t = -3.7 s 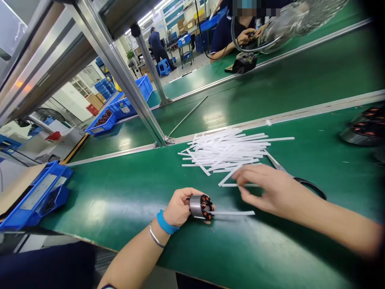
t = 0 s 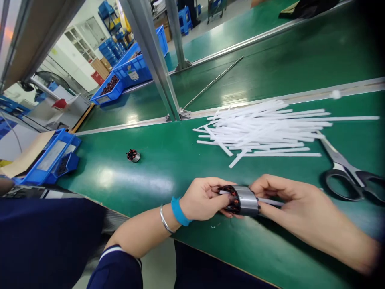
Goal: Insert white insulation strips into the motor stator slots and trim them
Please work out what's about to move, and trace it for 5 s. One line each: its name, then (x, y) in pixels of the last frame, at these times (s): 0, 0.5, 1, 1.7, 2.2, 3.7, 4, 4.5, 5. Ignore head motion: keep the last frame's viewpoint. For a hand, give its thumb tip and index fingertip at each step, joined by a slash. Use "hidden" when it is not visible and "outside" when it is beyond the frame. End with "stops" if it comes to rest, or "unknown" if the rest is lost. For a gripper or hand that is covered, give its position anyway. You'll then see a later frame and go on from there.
motor stator with copper windings: (242, 201) (238, 204) (243, 207) (231, 208) (225, 194) (240, 203) (244, 206) (240, 206) (219, 191)
white insulation strip: hidden hidden hidden (309, 261) (296, 248) hidden hidden hidden hidden
white insulation strip: (268, 201) (264, 201) (273, 203) (280, 215) (265, 211) hidden hidden hidden hidden
white insulation strip: (238, 158) (238, 158) (238, 158) (236, 160) (260, 194) (236, 204) hidden hidden hidden
white insulation strip: hidden hidden hidden hidden hidden (273, 154) (273, 154) (273, 154) (260, 174)
left hand: (244, 203)/(241, 188) (231, 204)/(232, 196) (229, 208)/(239, 196) (236, 219)/(232, 194) (229, 191)/(233, 181) (232, 208)/(228, 196) (230, 208)/(230, 197) (232, 215)/(232, 196) (229, 194)/(217, 162)
right hand: (245, 199)/(256, 203) (237, 201)/(244, 205) (240, 201)/(254, 211) (244, 165)/(236, 163) (253, 195)/(254, 202) (237, 199)/(246, 205) (235, 200)/(250, 208) (241, 206)/(263, 212) (264, 178)/(268, 184)

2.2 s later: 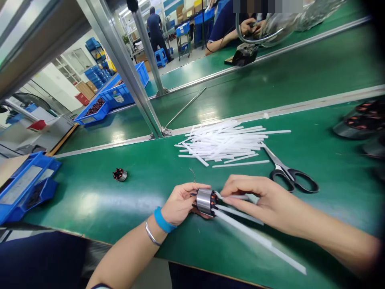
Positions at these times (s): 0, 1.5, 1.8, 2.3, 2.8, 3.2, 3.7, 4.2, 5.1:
motor stator with copper windings: (206, 201) (219, 209) (222, 210) (219, 212) (201, 200) (209, 200) (216, 208) (219, 215) (213, 207)
white insulation strip: (232, 197) (217, 211) hidden hidden hidden hidden hidden hidden hidden
white insulation strip: hidden (237, 163) (237, 163) (237, 163) (229, 180) (249, 199) (234, 204) hidden hidden
white insulation strip: (241, 164) (241, 164) (241, 164) (241, 164) (241, 164) (241, 164) (241, 164) (241, 164) (247, 198)
left hand: (207, 198)/(211, 189) (214, 215)/(209, 204) (212, 215)/(211, 204) (213, 221)/(212, 203) (208, 201)/(197, 173) (208, 204)/(213, 191) (212, 209)/(215, 195) (214, 218)/(216, 205) (218, 205)/(211, 201)
right hand: (224, 198)/(227, 205) (215, 205)/(224, 210) (214, 205)/(226, 212) (218, 211)/(236, 213) (232, 183)/(236, 188) (236, 206)/(241, 211) (216, 203)/(226, 210) (213, 208)/(237, 219) (229, 204)/(235, 210)

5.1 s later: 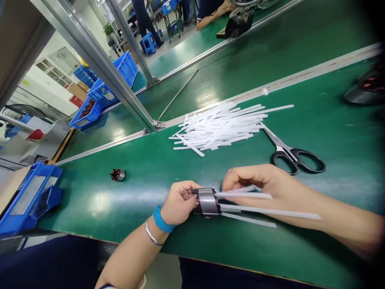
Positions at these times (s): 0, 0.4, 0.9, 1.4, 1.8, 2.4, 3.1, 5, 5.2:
motor stator with copper windings: (207, 201) (216, 197) (218, 199) (190, 194) (203, 199) (258, 149) (264, 146) stops
motor stator with copper windings: (117, 175) (117, 175) (117, 175) (117, 175) (117, 175) (117, 175) (126, 182) (223, 200) (225, 206)
left hand: (211, 199)/(207, 194) (210, 196)/(213, 186) (208, 200)/(209, 195) (200, 199)/(200, 194) (220, 207)/(215, 201) (173, 171)/(168, 160) (134, 187)/(130, 177) (217, 206)/(220, 183) (216, 209)/(220, 197)
right hand: (221, 198)/(231, 202) (213, 194)/(222, 194) (208, 198)/(220, 200) unknown

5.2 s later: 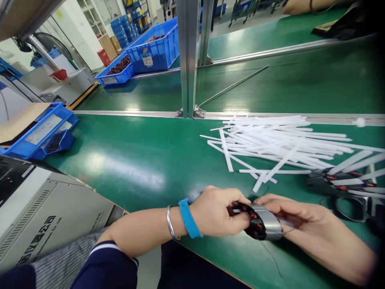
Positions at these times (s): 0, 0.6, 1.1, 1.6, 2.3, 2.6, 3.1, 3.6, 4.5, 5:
motor stator with copper windings: (263, 222) (274, 230) (254, 209) (247, 199) (271, 214) (259, 217) (269, 218) (272, 234) (253, 198) (275, 214)
white insulation strip: (290, 217) (297, 226) (303, 234) (282, 214) hidden hidden hidden hidden hidden hidden
white insulation strip: (280, 165) (280, 165) (264, 182) (308, 196) (249, 204) (235, 202) hidden hidden hidden hidden
white insulation strip: hidden hidden (301, 163) (301, 163) (301, 163) (301, 163) (301, 163) (301, 163) (311, 216) (300, 219)
left hand: (248, 220)/(255, 209) (267, 230)/(259, 215) (268, 217)/(248, 197) (260, 204)/(242, 179) (264, 219)/(258, 195) (243, 216)/(255, 203) (258, 218)/(256, 207) (266, 227)/(256, 217) (262, 202)/(245, 187) (278, 217)/(266, 201)

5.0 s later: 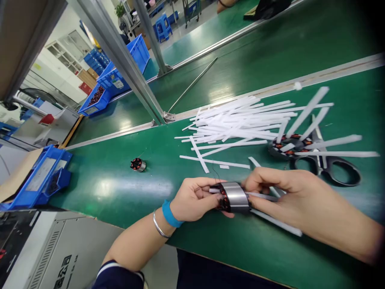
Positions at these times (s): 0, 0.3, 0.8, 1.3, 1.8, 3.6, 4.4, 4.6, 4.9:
motor stator with copper windings: (233, 197) (232, 205) (223, 204) (195, 182) (219, 194) (195, 172) (183, 173) (167, 166) (164, 163)
white insulation strip: (256, 164) (256, 164) (256, 164) (242, 173) (259, 196) (237, 160) hidden hidden hidden
white insulation strip: hidden hidden hidden hidden hidden (200, 187) (200, 187) (200, 187) (195, 167)
left hand: (231, 199)/(232, 186) (224, 202)/(228, 195) (225, 209)/(225, 183) (208, 191)/(205, 174) (223, 201)/(226, 183) (195, 177)/(188, 168) (198, 178)/(192, 162) (178, 164)/(176, 152) (169, 159)/(169, 152)
right hand: (243, 194)/(252, 200) (230, 197)/(241, 205) (232, 192)/(244, 204) (253, 183)/(254, 182) (251, 195)/(256, 205) (236, 190)/(243, 186) unknown

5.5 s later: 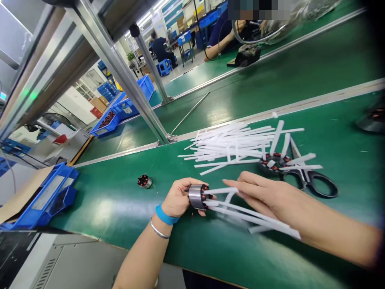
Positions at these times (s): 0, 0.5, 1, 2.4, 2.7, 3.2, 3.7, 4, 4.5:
motor stator with copper windings: (199, 197) (216, 200) (226, 203) (207, 201) (217, 211) (225, 205) (231, 210) (228, 211) (227, 218)
white insulation strip: (223, 191) (244, 192) hidden hidden hidden hidden hidden hidden hidden
left hand: (207, 202)/(207, 187) (211, 205)/(220, 190) (221, 219)/(229, 193) (214, 204)/(207, 193) (227, 215)/(225, 200) (221, 210)/(228, 195) (222, 211)/(227, 199) (222, 213)/(220, 206) (232, 222)/(228, 211)
right hand: (239, 194)/(221, 187) (242, 195)/(245, 205) (227, 200)/(236, 211) (256, 207)/(264, 208) (248, 209)/(254, 217) (236, 208)/(243, 215) unknown

